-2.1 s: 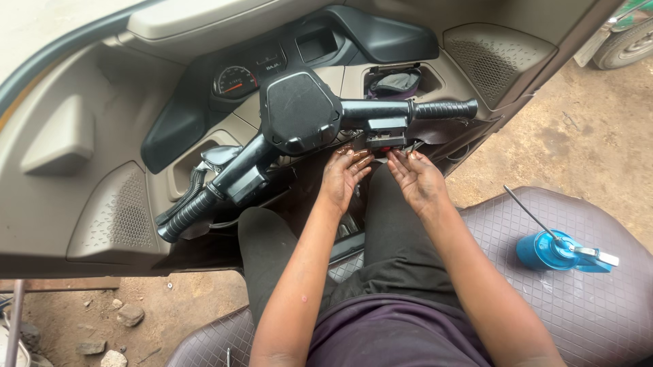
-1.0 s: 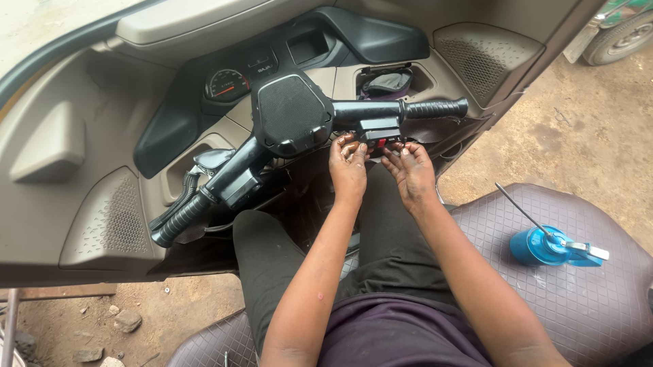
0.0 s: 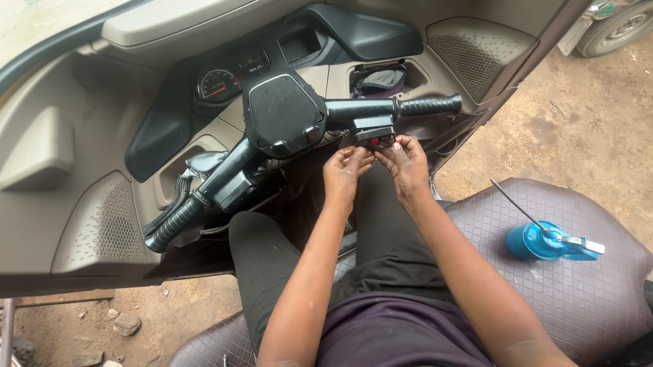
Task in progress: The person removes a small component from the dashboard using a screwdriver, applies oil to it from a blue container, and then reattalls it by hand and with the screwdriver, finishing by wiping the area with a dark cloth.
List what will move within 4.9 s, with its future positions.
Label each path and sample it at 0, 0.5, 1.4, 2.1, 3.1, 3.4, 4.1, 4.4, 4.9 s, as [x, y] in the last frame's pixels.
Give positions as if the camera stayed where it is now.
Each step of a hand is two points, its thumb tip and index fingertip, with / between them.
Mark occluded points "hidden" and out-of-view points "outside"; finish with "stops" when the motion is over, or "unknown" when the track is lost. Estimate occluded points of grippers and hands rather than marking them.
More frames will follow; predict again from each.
black switch panel with red button: [374, 138] [366, 141] [375, 141] [372, 143] [374, 137] [371, 136] [373, 135] [379, 128] [379, 124]
right hand: [396, 144]/[393, 140] [389, 150]/[387, 150] [365, 153]/[363, 152] [361, 151]/[363, 149] [364, 144]/[366, 145] [367, 152]/[369, 151] [393, 138]/[396, 120] [391, 137]/[400, 137] [387, 135]/[395, 140]

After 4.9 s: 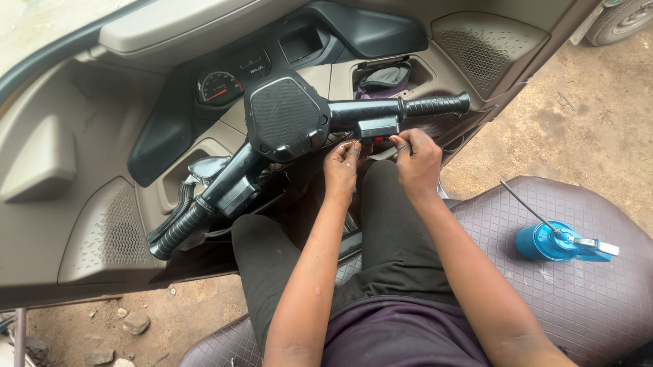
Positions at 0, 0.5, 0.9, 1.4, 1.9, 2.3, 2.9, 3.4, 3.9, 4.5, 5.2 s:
dark cloth: hidden hidden hidden hidden hidden hidden [518, 319] [310, 188] [370, 117] [340, 189] [370, 129]
black switch panel with red button: [379, 136] [383, 135] [381, 134] [363, 145] stops
left hand: [358, 143]/[364, 141] [360, 143]/[366, 141] [359, 143]/[365, 142] [334, 166]/[354, 168] [55, 285]/[104, 258] [100, 285]/[138, 261] [151, 284]/[188, 251] [263, 204]/[295, 161] [301, 188]/[341, 137] [278, 175]/[303, 131] [365, 209]/[319, 151]
right hand: [392, 136]/[400, 140] [396, 136]/[409, 130] [406, 132]/[405, 132] [424, 163]/[416, 168] [260, 362]/[224, 356] [342, 302]/[340, 295] [522, 323]/[504, 299] [307, 203]/[313, 177] [372, 102]/[373, 95] [342, 189]/[334, 171] [386, 100]/[368, 108]

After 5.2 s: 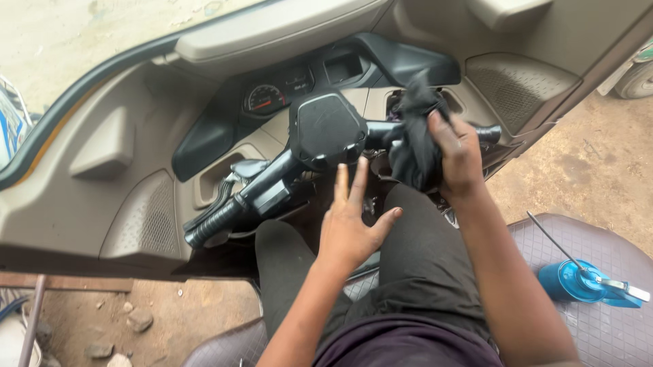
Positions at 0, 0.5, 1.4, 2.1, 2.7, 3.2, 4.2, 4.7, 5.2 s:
dark cloth: [417, 141] [385, 200] [350, 189] [350, 214] [357, 248] [347, 233] [381, 227] [366, 269] [349, 181]
left hand: [402, 215]/[364, 156] [240, 177]/[276, 139] [316, 234]/[294, 164] [360, 218]/[359, 208] [354, 246]/[352, 226] [341, 236]/[344, 218] [317, 229]/[297, 152] [386, 261]/[372, 191] [345, 234]/[334, 223]
right hand: [437, 117]/[419, 122] [407, 183]/[392, 175] [355, 211]/[343, 206] [373, 217]/[351, 169] [356, 218]/[332, 195] [380, 182]/[340, 200] [403, 221]/[391, 201] [366, 231]/[351, 230] [345, 197]/[323, 175]

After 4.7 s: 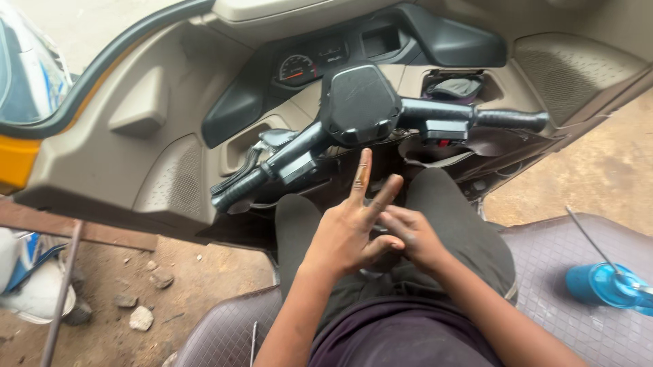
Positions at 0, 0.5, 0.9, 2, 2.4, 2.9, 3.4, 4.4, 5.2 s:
green-handled screwdriver: [253, 349] [253, 349] [253, 349] [253, 349] [253, 349] [253, 349] [253, 349] hidden [240, 335]
dark cloth: [384, 255] [373, 165] [385, 134] [355, 197] [357, 243] [339, 212] [332, 208] hidden [272, 326]
left hand: [408, 246]/[399, 174] [366, 218]/[355, 206] [348, 231]/[338, 220] [296, 191]/[318, 146] [369, 224]/[326, 148] [351, 228]/[340, 198] [341, 220]/[335, 206] [288, 366]/[274, 342] [246, 354]/[234, 349]
right hand: [386, 217]/[371, 215] [368, 181]/[348, 156] [386, 155]/[371, 136] [358, 195]/[353, 172] [361, 213]/[337, 210] [404, 190]/[333, 203] [391, 186]/[335, 181] [415, 199]/[389, 202] [452, 192]/[437, 192]

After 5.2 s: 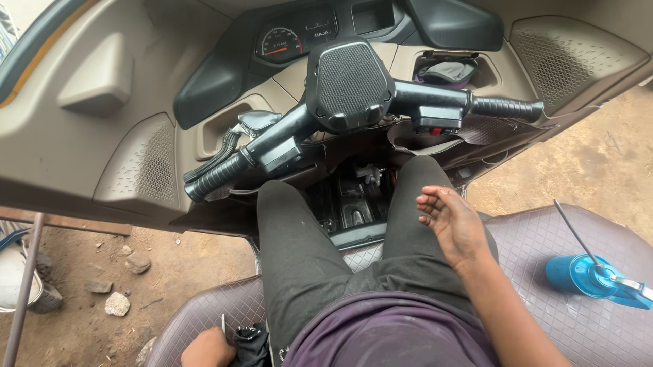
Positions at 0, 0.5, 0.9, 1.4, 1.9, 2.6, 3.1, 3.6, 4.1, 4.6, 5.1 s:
green-handled screwdriver: [223, 328] [299, 262] [455, 186] [463, 178] [466, 175] [465, 176] [465, 177] [464, 176] [462, 177] [456, 187] [457, 183]
left hand: [230, 346]/[217, 341] [291, 232]/[285, 246] [438, 144]/[438, 144] [427, 128]/[442, 137] [431, 129]/[443, 132] [429, 131]/[446, 133] [432, 131]/[450, 137] [429, 132]/[453, 139] [427, 132]/[453, 140] [459, 193]/[460, 198] [463, 186]/[463, 193]
right hand: [445, 190]/[429, 189] [378, 235]/[368, 221] [436, 198]/[448, 174] [444, 193]/[455, 168] [448, 192]/[458, 168] [445, 193]/[459, 168] [446, 195]/[458, 172] [447, 194]/[458, 171] [443, 195]/[456, 172] [460, 197]/[448, 194] [452, 193]/[441, 200]

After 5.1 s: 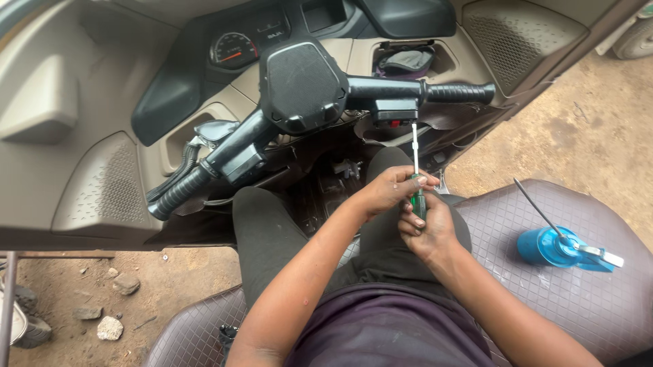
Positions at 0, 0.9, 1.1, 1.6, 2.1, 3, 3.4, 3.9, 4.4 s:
right hand: [423, 184]/[412, 191] [431, 191]/[418, 195] [435, 192]/[420, 201] [440, 199]/[425, 199] [430, 194]/[417, 197] [419, 196]/[411, 201] [446, 194]/[429, 193] [440, 197]/[425, 199] [433, 194]/[418, 198]

